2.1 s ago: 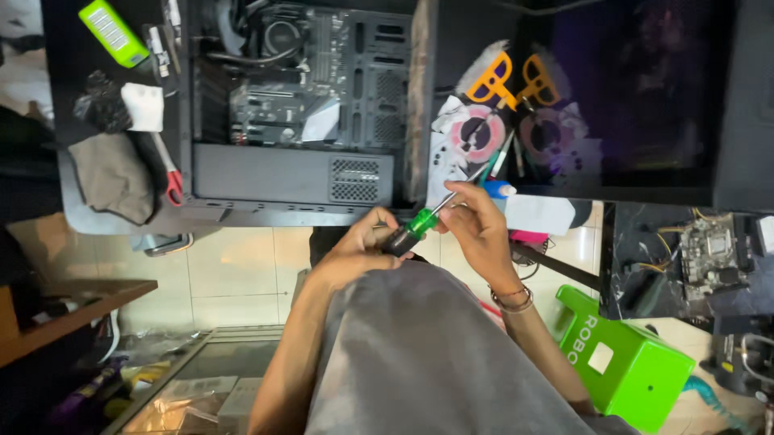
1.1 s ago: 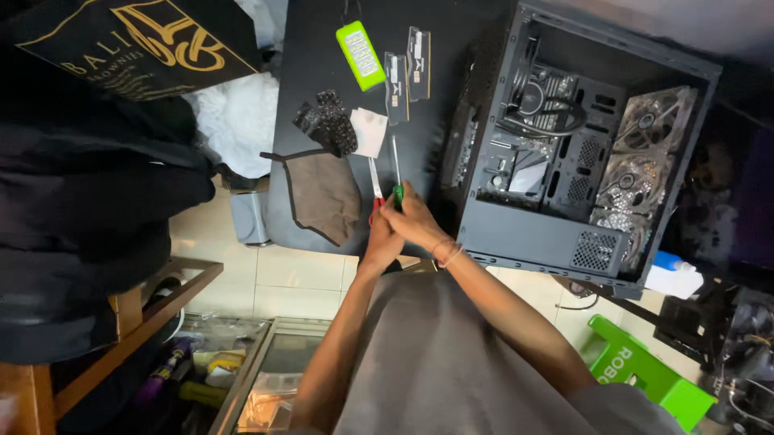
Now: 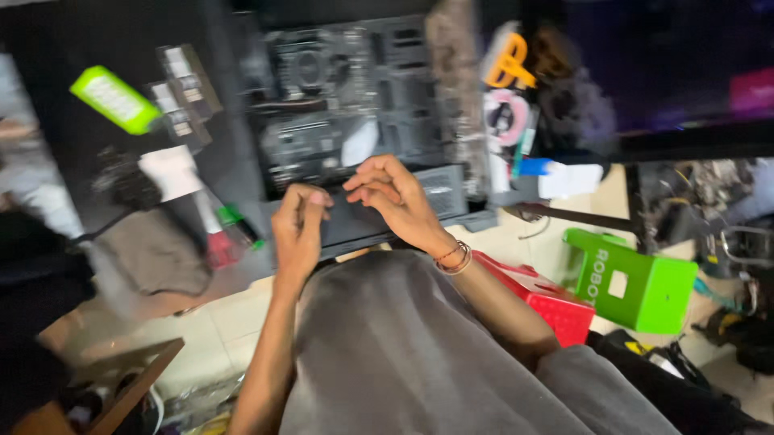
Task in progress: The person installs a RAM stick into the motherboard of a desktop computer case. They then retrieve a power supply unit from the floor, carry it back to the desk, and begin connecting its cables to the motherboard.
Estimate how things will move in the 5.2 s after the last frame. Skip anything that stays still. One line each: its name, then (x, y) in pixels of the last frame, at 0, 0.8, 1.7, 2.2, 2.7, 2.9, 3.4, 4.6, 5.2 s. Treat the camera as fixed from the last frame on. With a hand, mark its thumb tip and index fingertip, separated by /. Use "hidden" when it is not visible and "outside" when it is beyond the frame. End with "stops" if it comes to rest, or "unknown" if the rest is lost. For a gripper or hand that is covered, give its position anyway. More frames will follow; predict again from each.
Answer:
small black screws: hidden hidden hidden hidden hidden hidden (515, 165) (475, 153) (504, 149)
left hand: (317, 199)/(325, 209) (398, 182)/(373, 184) (399, 178)/(367, 187) (397, 176)/(367, 188) (425, 172)/(405, 168) (477, 168)/(461, 175) (499, 171)/(494, 176) (494, 161)/(491, 164) (530, 154)/(531, 144)
right hand: (366, 198)/(359, 180) (477, 201)/(483, 200) (454, 181)/(448, 170) (448, 183)/(439, 178) (461, 179)/(452, 177) (485, 193)/(483, 182) (514, 195)/(515, 192) (469, 163)/(469, 153) (507, 160)/(505, 150)

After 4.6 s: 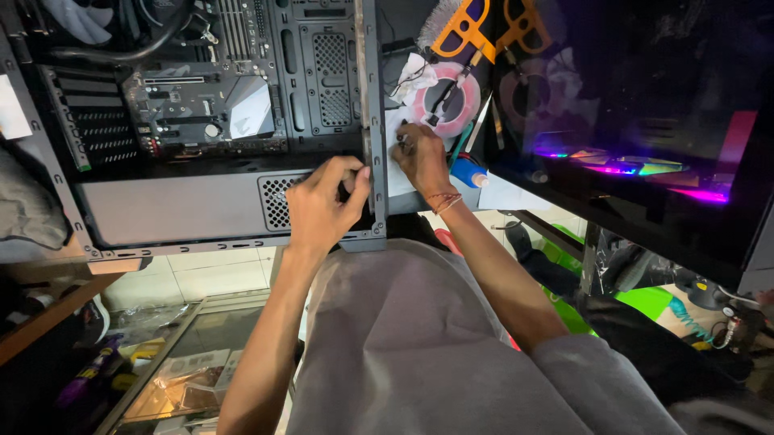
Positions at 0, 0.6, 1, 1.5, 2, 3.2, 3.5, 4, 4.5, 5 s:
small black screws: (403, 143) (412, 153) (435, 185) (426, 196) (409, 184) (408, 201) (404, 150) (398, 142) hidden hidden
left hand: (367, 175)/(364, 178) (400, 181)/(398, 169) (432, 196)/(442, 180) (410, 194)/(430, 200) (397, 195)/(403, 186) (403, 219)/(410, 206) (389, 206)/(390, 185) (387, 205)/(389, 183) (416, 97)/(432, 88) (409, 88)/(417, 66)
right hand: (395, 153)/(398, 140) (417, 167)/(417, 153) (446, 196)/(430, 178) (436, 204)/(419, 188) (421, 187)/(407, 184) (410, 206)/(400, 197) (400, 156)/(404, 158) (406, 145)/(409, 148) (443, 79)/(443, 72) (434, 66)/(438, 59)

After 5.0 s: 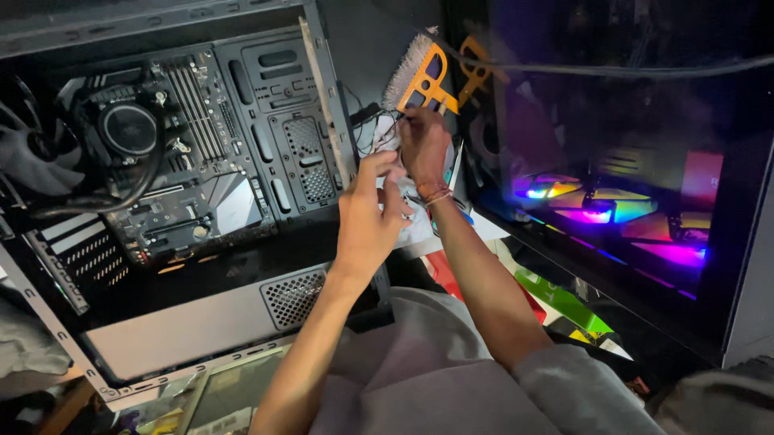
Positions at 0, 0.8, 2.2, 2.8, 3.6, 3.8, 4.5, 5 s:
left hand: (392, 188)/(396, 165) (383, 258)/(390, 247) (184, 374)/(191, 366) (61, 375)/(69, 370) outside outside (27, 207)/(12, 214) outside
right hand: (404, 127)/(406, 119) (391, 209)/(390, 199) (290, 300)/(287, 296) (169, 332)/(159, 330) outside outside outside/(24, 183) outside

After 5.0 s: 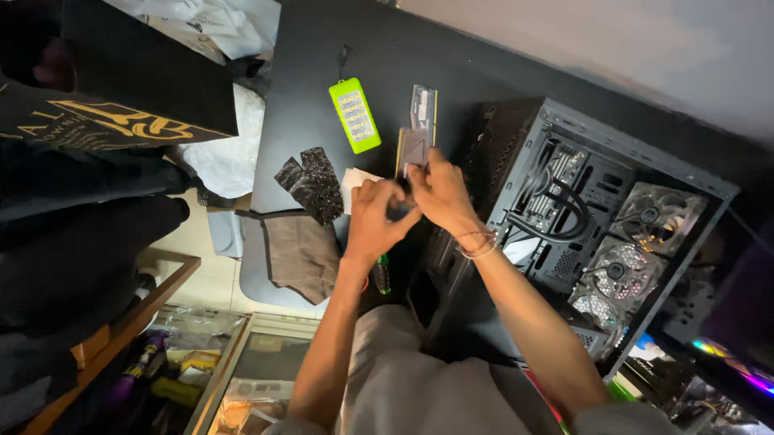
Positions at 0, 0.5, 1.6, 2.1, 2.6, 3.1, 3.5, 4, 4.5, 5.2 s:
black RAM stick: (412, 160) (438, 215) (516, 299) (563, 313) (556, 291) (563, 301) (557, 299) (552, 295) (534, 300) (506, 304)
left hand: (424, 216)/(402, 211) (419, 224)/(414, 247) (481, 312)/(485, 326) (525, 313)/(527, 308) (510, 302)/(509, 289) (516, 314)/(524, 314) (509, 317)/(508, 293) (509, 314)/(503, 289) (525, 313)/(520, 295) (502, 311)/(501, 310)
right hand: (412, 175)/(421, 172) (442, 219)/(431, 203) (531, 304)/(520, 294) (585, 335)/(577, 307) (616, 304)/(600, 286) (607, 313)/(609, 285) (606, 315)/(608, 278) (599, 306)/(592, 279) (565, 311)/(564, 294) (550, 320)/(547, 311)

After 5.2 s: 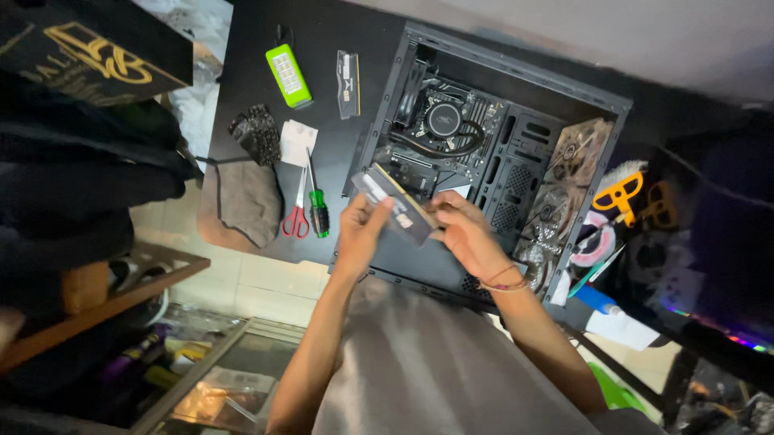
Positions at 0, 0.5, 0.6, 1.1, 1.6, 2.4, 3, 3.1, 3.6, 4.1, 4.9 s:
black RAM stick: (394, 203) (281, 208) (259, 208) (219, 205) (254, 198) (353, 181) (395, 185) (407, 193) (395, 176) (428, 197) (418, 221)
grey-brown cloth with yellow-green underside: (246, 201) (246, 201) (246, 201) (254, 196) (225, 177) (429, 211) (452, 226) (499, 195) (424, 227) (448, 195) (482, 213)
left hand: (389, 207)/(391, 210) (283, 214)/(282, 200) (264, 212)/(263, 204) (221, 208)/(222, 198) (233, 194)/(240, 174) (334, 183)/(346, 158) (361, 173)/(417, 140) (386, 181)/(438, 156) (378, 157)/(415, 156) (442, 198)/(444, 200) (431, 201)/(425, 210)
right hand: (438, 219)/(435, 211) (309, 218)/(304, 221) (287, 216)/(285, 214) (251, 195)/(271, 189) (218, 185)/(224, 159) (462, 207)/(451, 187) (475, 235)/(464, 250) (532, 225)/(510, 231) (433, 241)/(421, 236) (459, 199)/(463, 177) (508, 203)/(496, 208)

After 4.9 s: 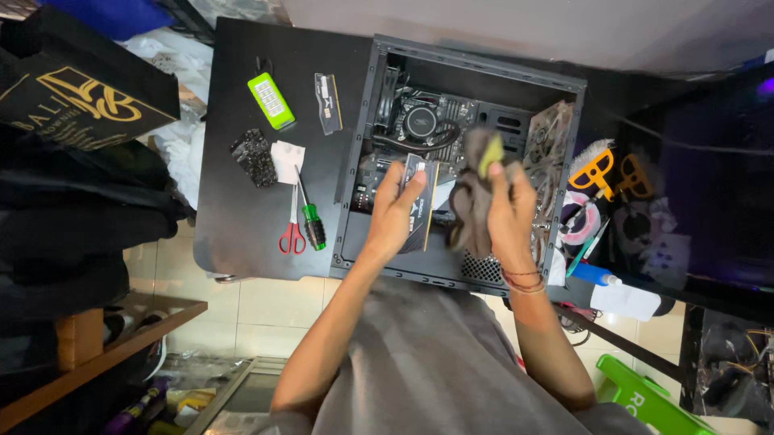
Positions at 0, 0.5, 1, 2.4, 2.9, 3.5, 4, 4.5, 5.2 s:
black RAM stick: (417, 203) (411, 201) (422, 198) (468, 169) (488, 160) (474, 142) (474, 124) (474, 129) (452, 131)
grey-brown cloth with yellow-green underside: (475, 193) (466, 198) (456, 234) (465, 271) stops
left hand: (426, 181)/(422, 192) (399, 183)/(377, 183) (409, 177)/(402, 168) (469, 175)/(464, 156) (479, 178)/(476, 167) (494, 177)/(466, 182) (460, 175)/(454, 177) (465, 188)/(456, 192) (446, 180)/(434, 187)
right hand: (498, 176)/(488, 184) (464, 176)/(462, 167) (478, 197)/(460, 226) (469, 200)/(486, 176) (486, 186)/(484, 180) (482, 151)/(481, 152) (463, 136)/(473, 146) (470, 115)/(473, 114) (478, 115)/(452, 101)

